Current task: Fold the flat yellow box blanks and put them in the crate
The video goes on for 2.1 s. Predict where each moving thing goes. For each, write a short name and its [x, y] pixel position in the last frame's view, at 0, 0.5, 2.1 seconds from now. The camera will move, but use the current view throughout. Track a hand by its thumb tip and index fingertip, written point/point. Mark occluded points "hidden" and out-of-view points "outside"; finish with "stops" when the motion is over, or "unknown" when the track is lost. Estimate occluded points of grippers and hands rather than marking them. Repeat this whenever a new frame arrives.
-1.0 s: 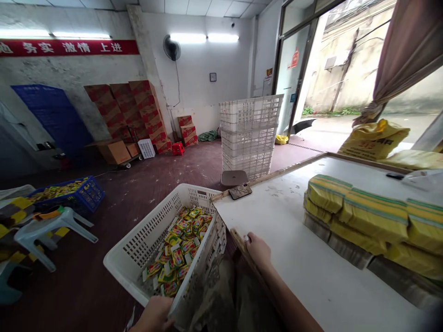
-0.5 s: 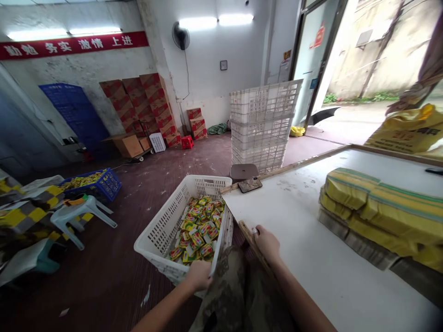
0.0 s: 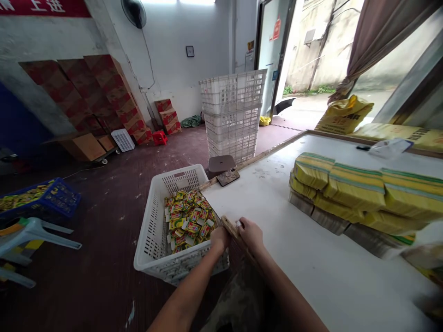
white plastic crate with folded boxes: [180, 224] [184, 224] [192, 225]
left hand: [233, 239]/[228, 235] [190, 257]/[185, 255] [210, 264]/[208, 264]
right hand: [238, 224]/[240, 226] [240, 223]/[241, 225] [255, 245]/[256, 243]

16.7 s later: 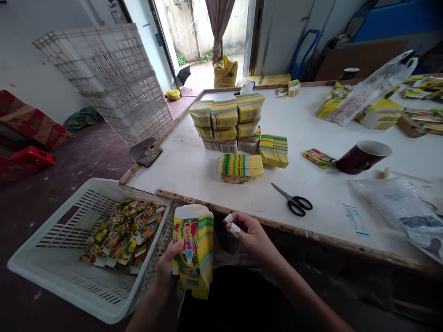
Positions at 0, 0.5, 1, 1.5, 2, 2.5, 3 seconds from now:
stack of flat yellow box blanks: [193, 249] [198, 256] [200, 262] [199, 266] [198, 269] [200, 275] [202, 287]
left hand: [184, 242]/[190, 236] [197, 244]/[195, 227] [200, 249]/[198, 234] [199, 253]/[202, 236] [195, 259]/[204, 239] [193, 264]/[209, 249] [197, 279]/[215, 256]
right hand: [226, 223]/[226, 225] [218, 227]/[208, 231] [211, 240]/[213, 239] [217, 239]/[218, 243] [231, 234]/[230, 240] [245, 253]/[234, 262] [250, 268]/[244, 279]

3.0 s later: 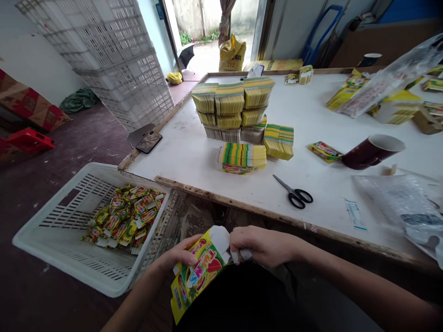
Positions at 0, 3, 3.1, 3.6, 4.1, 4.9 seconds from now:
stack of flat yellow box blanks: [199, 270] [185, 170] [188, 165] [193, 167] [197, 172] [213, 169]
left hand: [195, 263]/[213, 242] [172, 163]/[177, 158] [176, 158]/[181, 154] [182, 162]/[187, 159] [189, 166]/[188, 162] [194, 162]/[191, 157]
right hand: [247, 255]/[240, 265] [264, 245]/[251, 234] [254, 227]/[243, 220] [233, 180]/[230, 165] [202, 157]/[200, 154] [222, 179]/[206, 172]

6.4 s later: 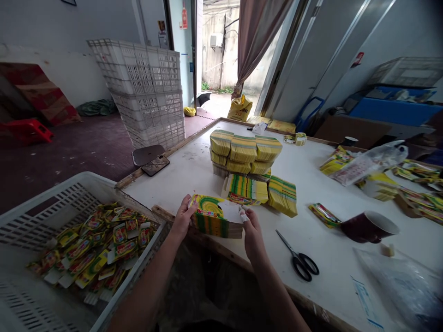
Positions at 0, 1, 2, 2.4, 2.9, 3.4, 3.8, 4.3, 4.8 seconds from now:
white plastic crate with folded boxes: [78, 254] [78, 254] [72, 270] [58, 292] stops
single yellow box blank: hidden [191, 236] [206, 237] [178, 252] [164, 273] [162, 265] [176, 259] [173, 262] [177, 285]
left hand: [196, 203]/[193, 195] [162, 253]/[181, 228] [128, 291]/[133, 283] [132, 313]/[123, 282] [147, 262]/[168, 249] unknown
right hand: [243, 213]/[241, 207] [210, 247]/[212, 231] [210, 260]/[218, 243] [187, 270]/[192, 254] [173, 296]/[179, 277] [166, 292]/[174, 270] [186, 271]/[182, 262] [185, 270]/[183, 273] [182, 295]/[172, 298]

